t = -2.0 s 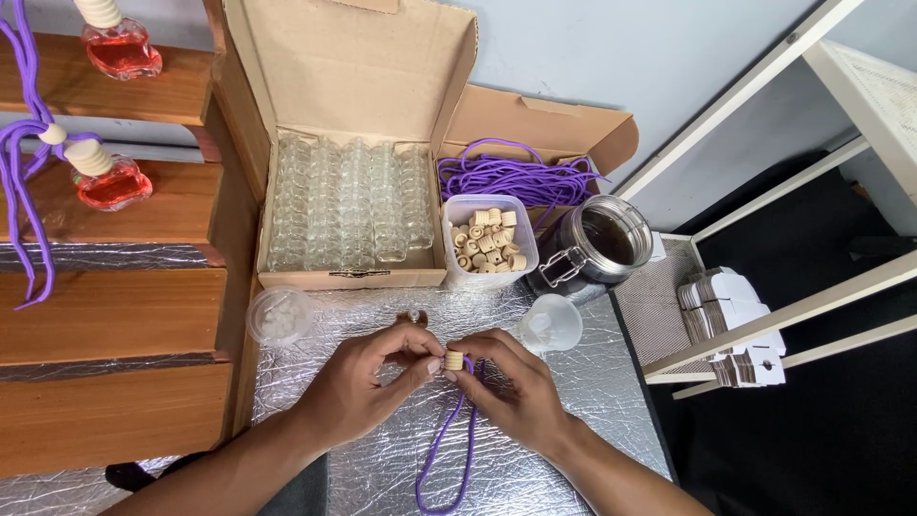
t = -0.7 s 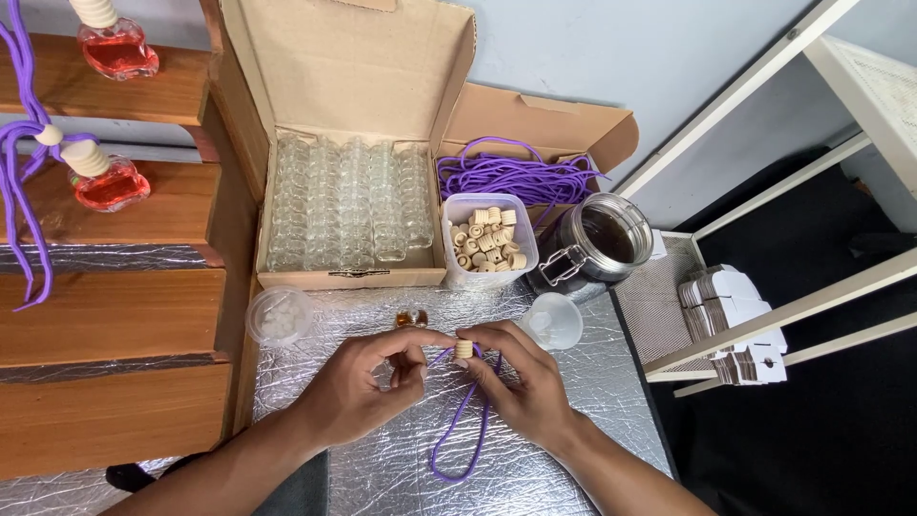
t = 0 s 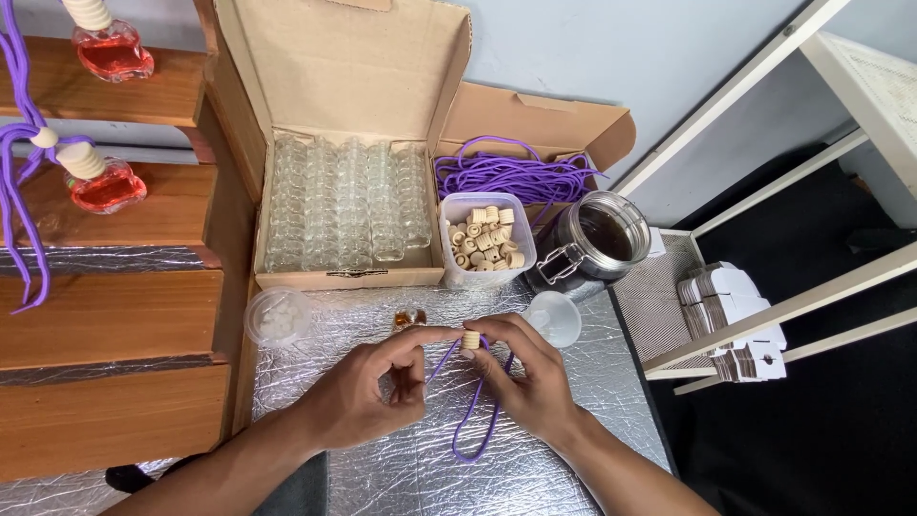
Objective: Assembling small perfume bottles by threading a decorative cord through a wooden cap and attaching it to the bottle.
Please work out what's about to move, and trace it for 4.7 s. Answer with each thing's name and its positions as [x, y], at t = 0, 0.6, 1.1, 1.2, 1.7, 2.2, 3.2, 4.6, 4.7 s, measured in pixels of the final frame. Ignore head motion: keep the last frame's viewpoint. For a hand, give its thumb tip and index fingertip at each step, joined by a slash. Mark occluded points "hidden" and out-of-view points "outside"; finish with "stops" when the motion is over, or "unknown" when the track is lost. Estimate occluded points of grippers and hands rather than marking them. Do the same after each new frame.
small wooden cap: [471, 340] [468, 343] [467, 344] [462, 351] [457, 355] [462, 349] [470, 341] [476, 335] [477, 334]
purple cord: [473, 404] [472, 402] [471, 400] [469, 403] [468, 405] [469, 401] [474, 391] [480, 387] [481, 388]
left hand: [422, 406]/[454, 337] [429, 434]/[458, 340] [440, 397]/[455, 349] [434, 380]/[448, 360] [433, 380]/[445, 362] [434, 375]/[451, 346] [435, 388]/[456, 338] [442, 405]/[463, 328] [444, 410]/[463, 328]
right hand: [468, 358]/[469, 327] [465, 358]/[465, 330] [466, 360]/[465, 330] [458, 367]/[458, 338] [457, 372]/[454, 343] [460, 365]/[459, 336] [468, 357]/[467, 328] [474, 351]/[474, 321] [473, 351]/[473, 319]

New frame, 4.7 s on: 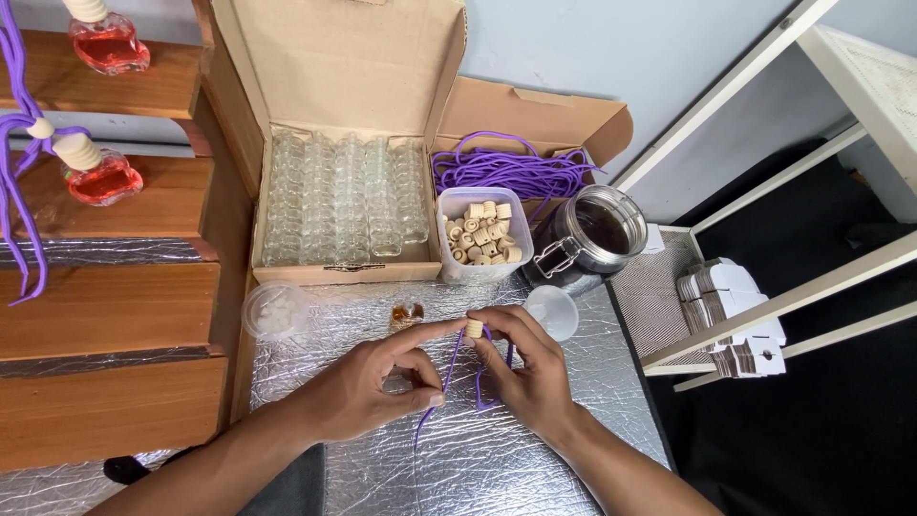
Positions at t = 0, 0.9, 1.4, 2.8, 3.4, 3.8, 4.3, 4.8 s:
small wooden cap: [474, 328] [472, 331] [433, 344] [446, 350] [449, 346] [450, 346] [454, 340] [456, 339]
purple cord: [479, 381] [452, 365] [411, 394] [420, 411] [419, 408] stops
left hand: [441, 403]/[460, 322] [444, 411]/[460, 330] [430, 360]/[429, 338] [436, 364]/[438, 346] [431, 358]/[438, 347] [429, 359]/[439, 348] [431, 361]/[445, 345] [430, 365]/[446, 342]
right hand: [471, 345]/[471, 313] [468, 350]/[469, 316] [448, 380]/[447, 335] [445, 372]/[443, 341] [447, 366]/[447, 339] [449, 365]/[448, 339] [455, 359]/[453, 330] [455, 358]/[455, 329]

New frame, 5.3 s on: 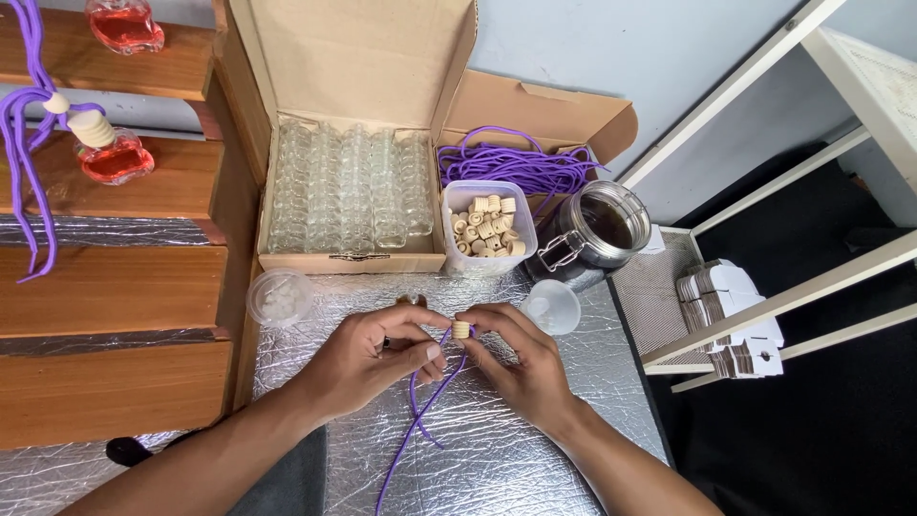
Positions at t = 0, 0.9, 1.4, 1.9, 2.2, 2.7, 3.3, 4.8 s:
small wooden cap: [461, 330] [465, 325] [467, 325] [447, 354] [452, 362] [450, 356] [427, 315] [427, 310]
purple cord: [430, 398] [439, 396] [446, 398] [447, 408] [448, 407] [471, 411] [442, 376] [431, 376]
left hand: [437, 357]/[452, 332] [432, 364]/[451, 326] [435, 368]/[454, 325] [442, 361]/[441, 328] [443, 377]/[444, 340] [448, 364]/[464, 322] [421, 323]/[434, 302] [420, 316]/[430, 299]
right hand: [462, 347]/[460, 319] [469, 338]/[463, 314] [471, 333]/[465, 311] [447, 375]/[443, 344] [469, 352]/[456, 320] [465, 346]/[430, 388] [438, 382]/[434, 414] [446, 367]/[428, 356]

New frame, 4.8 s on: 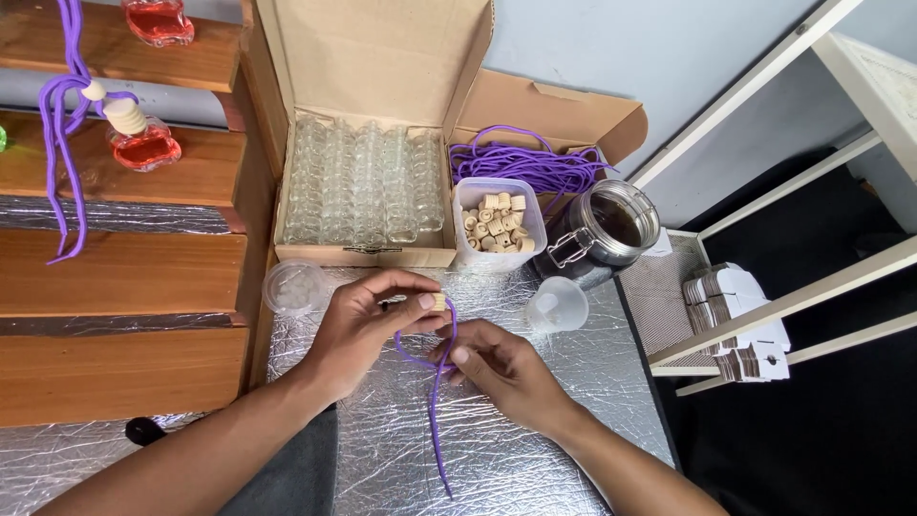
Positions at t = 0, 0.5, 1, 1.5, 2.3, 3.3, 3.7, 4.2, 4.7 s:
small wooden cap: [437, 301] [463, 337] [469, 328] [472, 329] [457, 341] [440, 305] [438, 299] [443, 306] [465, 332]
purple cord: [440, 365] [450, 388] [466, 379] [471, 379] [469, 397] [447, 376] [434, 391] [441, 389] [466, 393]
left hand: [430, 307]/[439, 291] [451, 346]/[456, 331] [444, 343]/[461, 319] [448, 340]/[466, 321] [453, 354]/[450, 321] [435, 311]/[433, 298] [434, 309]/[433, 293] [434, 312]/[435, 297] [449, 339]/[455, 330]
right hand: [454, 357]/[437, 346] [457, 356]/[461, 325] [466, 346]/[472, 315] [472, 335]/[473, 312] [446, 379]/[456, 323] [438, 390]/[426, 414] [421, 444]/[408, 460] [446, 370]/[410, 360] [459, 348]/[462, 320]

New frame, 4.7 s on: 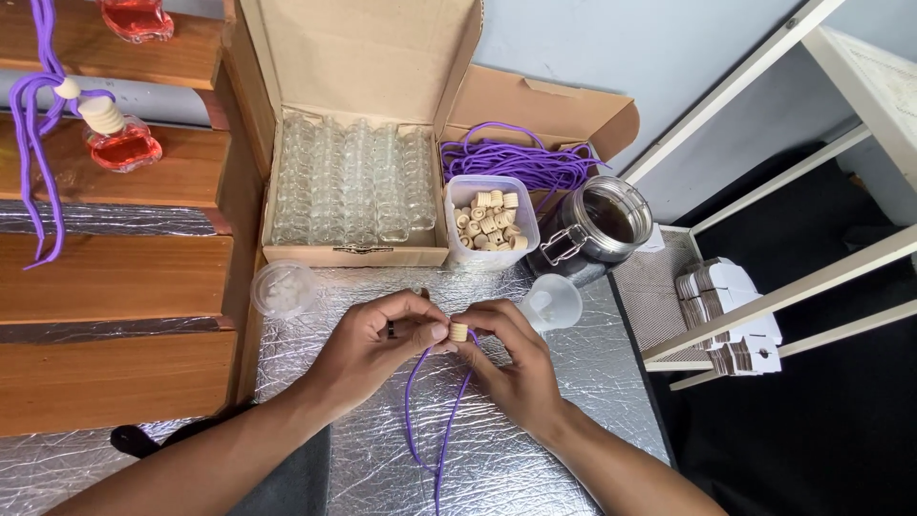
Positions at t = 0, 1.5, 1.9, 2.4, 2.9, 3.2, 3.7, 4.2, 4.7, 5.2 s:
small wooden cap: [458, 333] [465, 330] [463, 335] [459, 346] [458, 351] [453, 341] [431, 303] stops
purple cord: [460, 394] [466, 394] [467, 392] [471, 399] [471, 400] [469, 395] [443, 380] [434, 393] stops
left hand: [442, 340]/[449, 331] [440, 347]/[456, 323] [439, 342]/[451, 328] [450, 362]/[468, 330] [451, 359]/[468, 337] [448, 350]/[461, 331] [427, 314]/[436, 290] stops
right hand: [453, 349]/[455, 321] [463, 349]/[463, 316] [457, 353]/[461, 321] [484, 336]/[437, 308] [474, 330]/[440, 372] [465, 340]/[453, 400] [437, 403]/[419, 430] [428, 456]/[394, 459] [430, 479]/[394, 462] [431, 479]/[394, 462]

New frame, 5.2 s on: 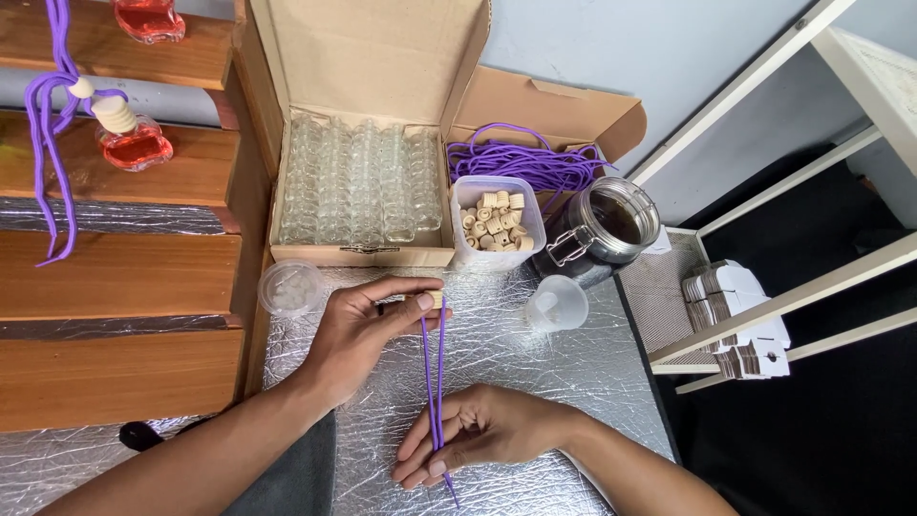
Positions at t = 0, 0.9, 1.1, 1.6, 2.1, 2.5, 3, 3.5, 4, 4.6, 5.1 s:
small wooden cap: [434, 300] [438, 306] [448, 319] [466, 330] [466, 330] [468, 330] [457, 343] [464, 353] [439, 311] [429, 294] [426, 288]
purple cord: [437, 394] [431, 390] [441, 400] [452, 399] [453, 400] [457, 400] [461, 405] [475, 412] [452, 389] [437, 391] [435, 387]
left hand: [429, 309]/[443, 284] [432, 315]/[446, 292] [442, 331]/[454, 304] [446, 340]/[456, 329] [446, 345]/[459, 324] [445, 345]/[459, 322] [449, 348]/[447, 320] [458, 361]/[462, 330] [435, 316]/[434, 305] [425, 305]/[428, 283] [420, 297]/[428, 276]
right hand: [434, 478]/[398, 461] [441, 396]/[415, 373] [461, 354]/[463, 300] [462, 349]/[465, 317] [464, 348]/[465, 317] [467, 346]/[466, 316] [453, 360]/[452, 329] [481, 326]/[442, 322] [450, 367]/[436, 396] [432, 461]/[423, 478] [439, 480]/[418, 501]

